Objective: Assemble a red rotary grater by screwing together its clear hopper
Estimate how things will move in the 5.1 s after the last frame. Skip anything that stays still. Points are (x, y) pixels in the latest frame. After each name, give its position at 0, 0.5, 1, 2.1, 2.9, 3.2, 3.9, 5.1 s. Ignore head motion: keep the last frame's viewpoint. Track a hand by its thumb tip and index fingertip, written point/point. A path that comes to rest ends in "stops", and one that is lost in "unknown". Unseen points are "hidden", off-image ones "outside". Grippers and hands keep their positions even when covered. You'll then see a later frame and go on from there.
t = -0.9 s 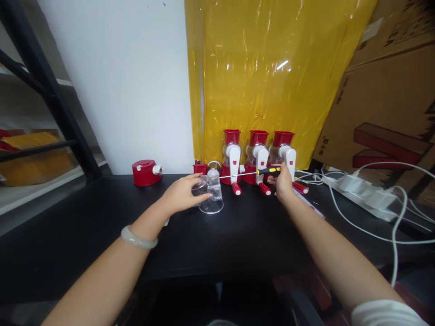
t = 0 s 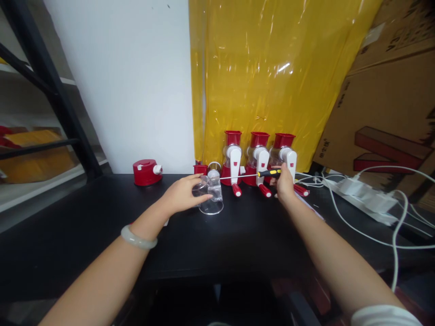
left hand: (211, 197)/(207, 189) (210, 197)/(207, 189) (211, 197)/(207, 189) (211, 197)/(198, 196) stops

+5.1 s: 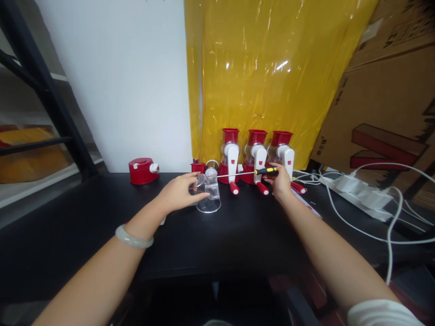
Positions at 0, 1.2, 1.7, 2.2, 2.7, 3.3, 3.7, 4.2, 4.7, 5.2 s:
left hand: (207, 195)/(194, 194) (208, 195)/(195, 195) (208, 195)/(199, 192) (207, 195)/(204, 187) stops

